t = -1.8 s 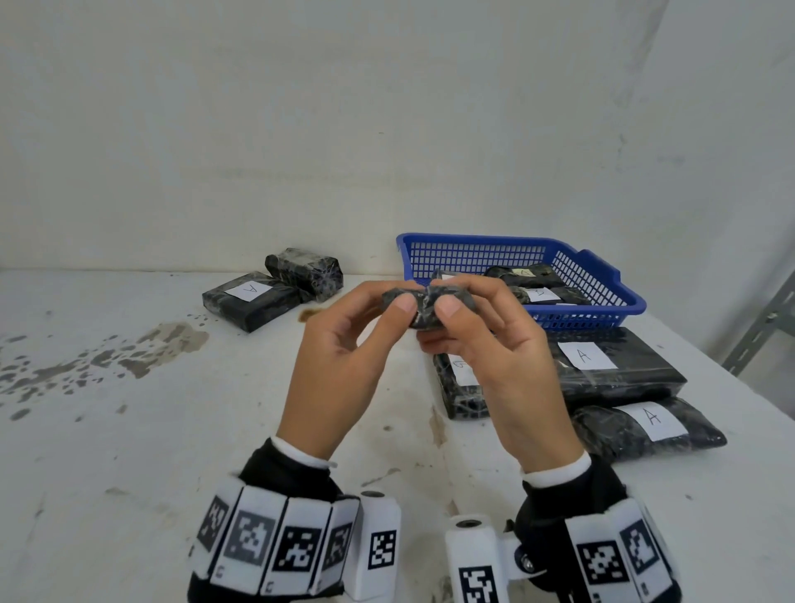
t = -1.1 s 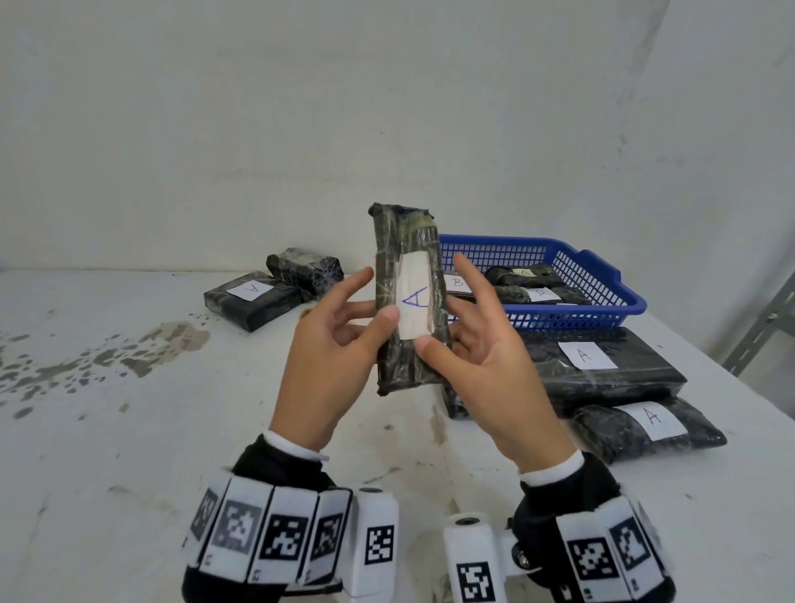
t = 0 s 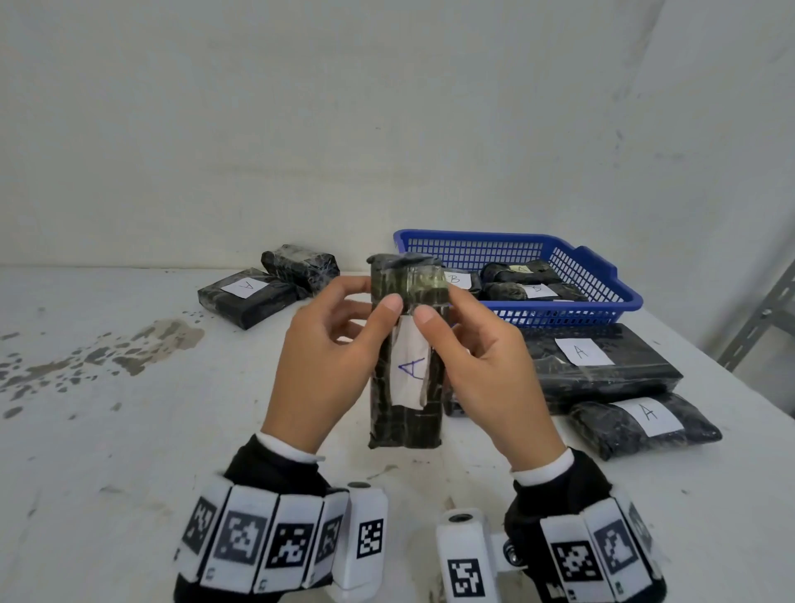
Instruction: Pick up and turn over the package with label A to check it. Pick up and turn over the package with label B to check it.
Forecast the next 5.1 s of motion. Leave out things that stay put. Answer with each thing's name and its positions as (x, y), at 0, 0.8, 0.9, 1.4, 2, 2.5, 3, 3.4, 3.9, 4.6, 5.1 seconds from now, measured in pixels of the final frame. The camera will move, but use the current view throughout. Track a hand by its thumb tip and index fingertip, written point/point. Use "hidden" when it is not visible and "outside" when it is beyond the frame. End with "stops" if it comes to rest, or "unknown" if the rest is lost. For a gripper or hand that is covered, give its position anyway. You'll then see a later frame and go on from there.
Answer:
long narrow black package labeled A: (407, 352) (411, 336) (417, 343) (450, 294) (483, 214) (446, 259) stops
thick black plastic-wrapped package labeled B: (301, 267) (301, 267) (301, 267) (301, 267) (301, 267) (301, 267) (301, 267) (301, 267) (283, 261) (352, 229) (397, 276)
left hand: (400, 296)/(392, 287) (383, 274)/(402, 267) (386, 271)/(409, 255) (407, 306)/(412, 280) (396, 241)/(383, 242) (400, 247)/(399, 242) (389, 243)/(388, 242) (293, 282)/(298, 283) (276, 309)/(280, 313) (327, 216)/(278, 181) (372, 283)/(350, 218)
right hand: (419, 309)/(416, 276) (428, 291)/(413, 262) (420, 294)/(421, 243) (509, 244)/(522, 235) (520, 197)/(521, 196) (474, 243)/(478, 239) (473, 227)/(476, 227) (347, 226)/(353, 222) (297, 281)/(301, 254) (383, 200)/(383, 225) (434, 296)/(433, 239)

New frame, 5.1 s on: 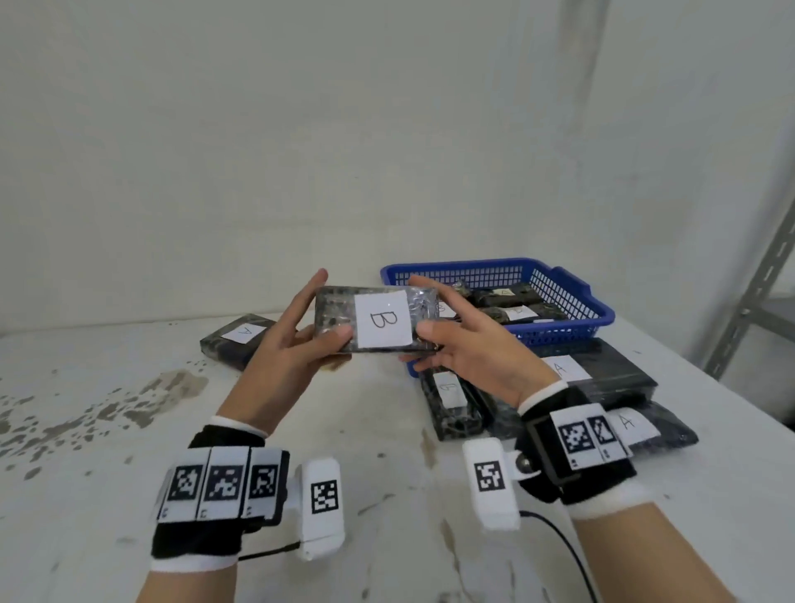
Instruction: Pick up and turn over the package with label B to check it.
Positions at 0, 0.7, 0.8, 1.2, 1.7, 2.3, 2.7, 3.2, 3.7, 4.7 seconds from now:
thick black plastic-wrapped package labeled B: (376, 318) (384, 325) (382, 327) (377, 339) (380, 356) (383, 333) (387, 335) (378, 342) (381, 350) (381, 334)
left hand: (352, 328)/(332, 270) (363, 344)/(332, 284) (365, 345)/(333, 285) (343, 330)/(328, 301) (354, 339)/(334, 304) (366, 335)/(333, 286) (366, 340)/(355, 305) (338, 324)/(351, 309) (365, 316)/(365, 309) (362, 334)/(332, 272)
right hand: (410, 333)/(407, 282) (402, 343)/(416, 281) (402, 344)/(415, 285) (408, 330)/(407, 299) (400, 330)/(408, 318) (407, 336)/(417, 289) (399, 342)/(411, 299) (415, 312)/(402, 300) (396, 346)/(406, 309) (399, 332)/(413, 286)

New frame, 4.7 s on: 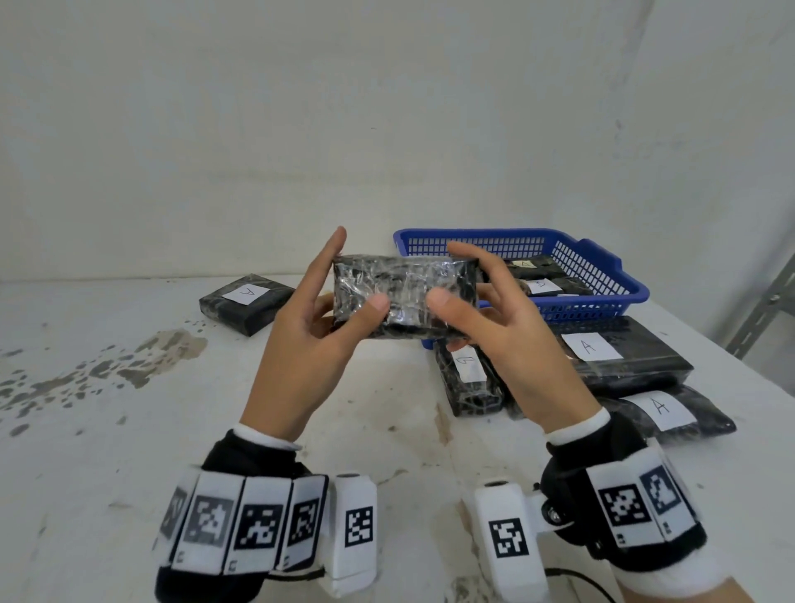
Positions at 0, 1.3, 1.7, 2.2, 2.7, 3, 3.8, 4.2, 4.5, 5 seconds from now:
thick black plastic-wrapped package labeled B: (405, 296) (404, 287) (400, 296) (406, 316) (396, 284) (406, 279) (403, 298) (412, 319) (408, 304) (398, 293)
left hand: (384, 295)/(351, 222) (388, 296)/(350, 242) (382, 285)/(363, 256) (385, 291)/(378, 275) (377, 294)/(334, 237) (386, 299)/(344, 229) (355, 278)/(345, 240) (382, 292)/(360, 262) (396, 296)/(358, 250) (359, 279)/(361, 253)
right hand: (429, 293)/(443, 243) (433, 295)/(458, 232) (431, 298)/(451, 249) (425, 287)/(449, 275) (436, 291)/(455, 233) (442, 298)/(460, 232) (451, 283)/(449, 256) (430, 289)/(450, 276) (430, 304)/(467, 231) (451, 285)/(449, 243)

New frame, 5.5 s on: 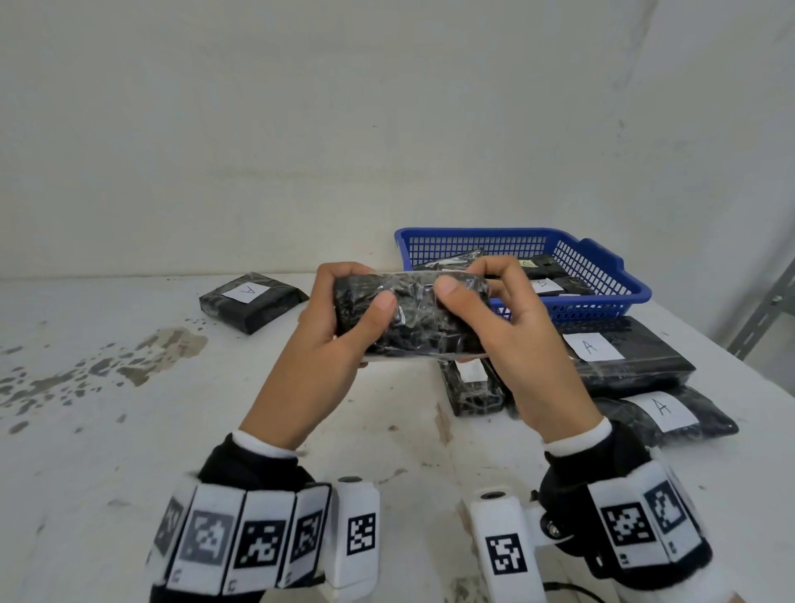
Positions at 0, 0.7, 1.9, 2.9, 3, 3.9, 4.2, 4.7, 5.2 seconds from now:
thick black plastic-wrapped package labeled B: (411, 315) (410, 302) (400, 316) (403, 310) (407, 319) (406, 299) (402, 312) (412, 323) (415, 295)
left hand: (399, 285)/(384, 276) (379, 277)/(378, 246) (377, 285)/(364, 262) (362, 282)/(368, 271) (381, 290)/(376, 277) (395, 294)/(365, 250) (377, 292)/(364, 258) (399, 296)/(375, 245) (413, 292)/(382, 230)
right hand: (436, 285)/(458, 276) (436, 303)/(461, 259) (446, 286)/(442, 272) (455, 286)/(446, 274) (449, 286)/(447, 290) (442, 301)/(442, 257) (438, 304)/(441, 291) (440, 293)/(442, 242) (429, 296)/(443, 239)

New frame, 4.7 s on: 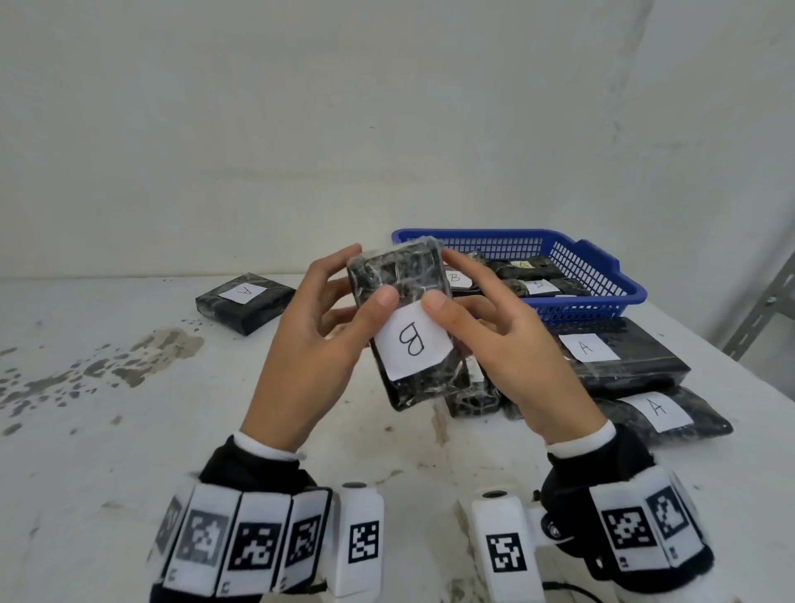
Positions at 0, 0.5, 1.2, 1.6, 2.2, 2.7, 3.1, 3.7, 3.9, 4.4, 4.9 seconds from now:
thick black plastic-wrapped package labeled B: (407, 323) (411, 296) (419, 312) (406, 315) (418, 314) (414, 314) (413, 301) (409, 314) (414, 312) (403, 296) (409, 327)
left hand: (394, 297)/(371, 246) (408, 293)/(378, 231) (402, 301)/(395, 281) (406, 302)/(363, 263) (406, 312)/(381, 255) (403, 296)/(370, 227) (399, 291)/(378, 242) (402, 298)/(386, 273) (373, 258)/(388, 265) (393, 303)/(374, 247) (399, 288)/(380, 247)
right hand: (436, 294)/(438, 243) (424, 297)/(439, 240) (432, 300)/(434, 269) (412, 316)/(430, 281) (424, 302)/(456, 230) (429, 309)/(454, 213) (431, 298)/(445, 222) (425, 301)/(421, 263) (434, 307)/(429, 271) (415, 311)/(446, 223) (420, 317)/(437, 225)

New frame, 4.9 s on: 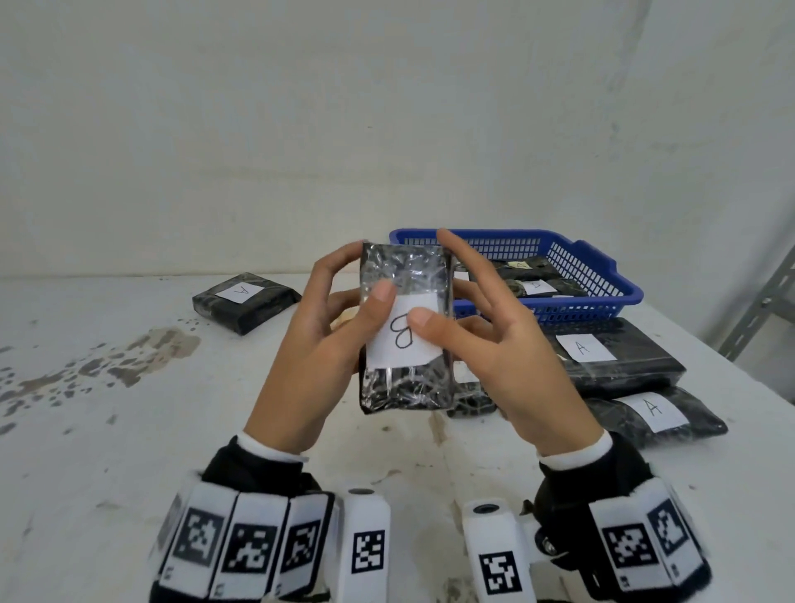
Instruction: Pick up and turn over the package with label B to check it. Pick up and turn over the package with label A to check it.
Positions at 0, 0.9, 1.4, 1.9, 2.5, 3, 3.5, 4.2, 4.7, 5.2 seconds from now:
thick black plastic-wrapped package labeled B: (406, 327) (402, 292) (431, 311) (524, 422) (557, 430) (555, 435) (532, 413) stops
flat square black package labeled A: (244, 301) (244, 301) (244, 301) (244, 301) (244, 301) (244, 301) (244, 301) (254, 297) (281, 254) (364, 246)
left hand: (397, 288)/(378, 246) (366, 275)/(344, 248) (411, 319)/(372, 268) (504, 436)/(465, 371) (538, 462)/(483, 378) (548, 430)/(476, 361) (296, 306)/(278, 306) (263, 302)/(213, 288) (292, 271)/(263, 252) (388, 265)/(298, 176)
right hand: (417, 316)/(434, 224) (446, 293)/(466, 217) (478, 281)/(477, 265) (624, 347)/(617, 343) (670, 410)/(676, 400) (664, 335)/(663, 320) (339, 373)/(336, 365) (317, 345)/(325, 353) (344, 272)/(360, 262) (436, 265)/(436, 213)

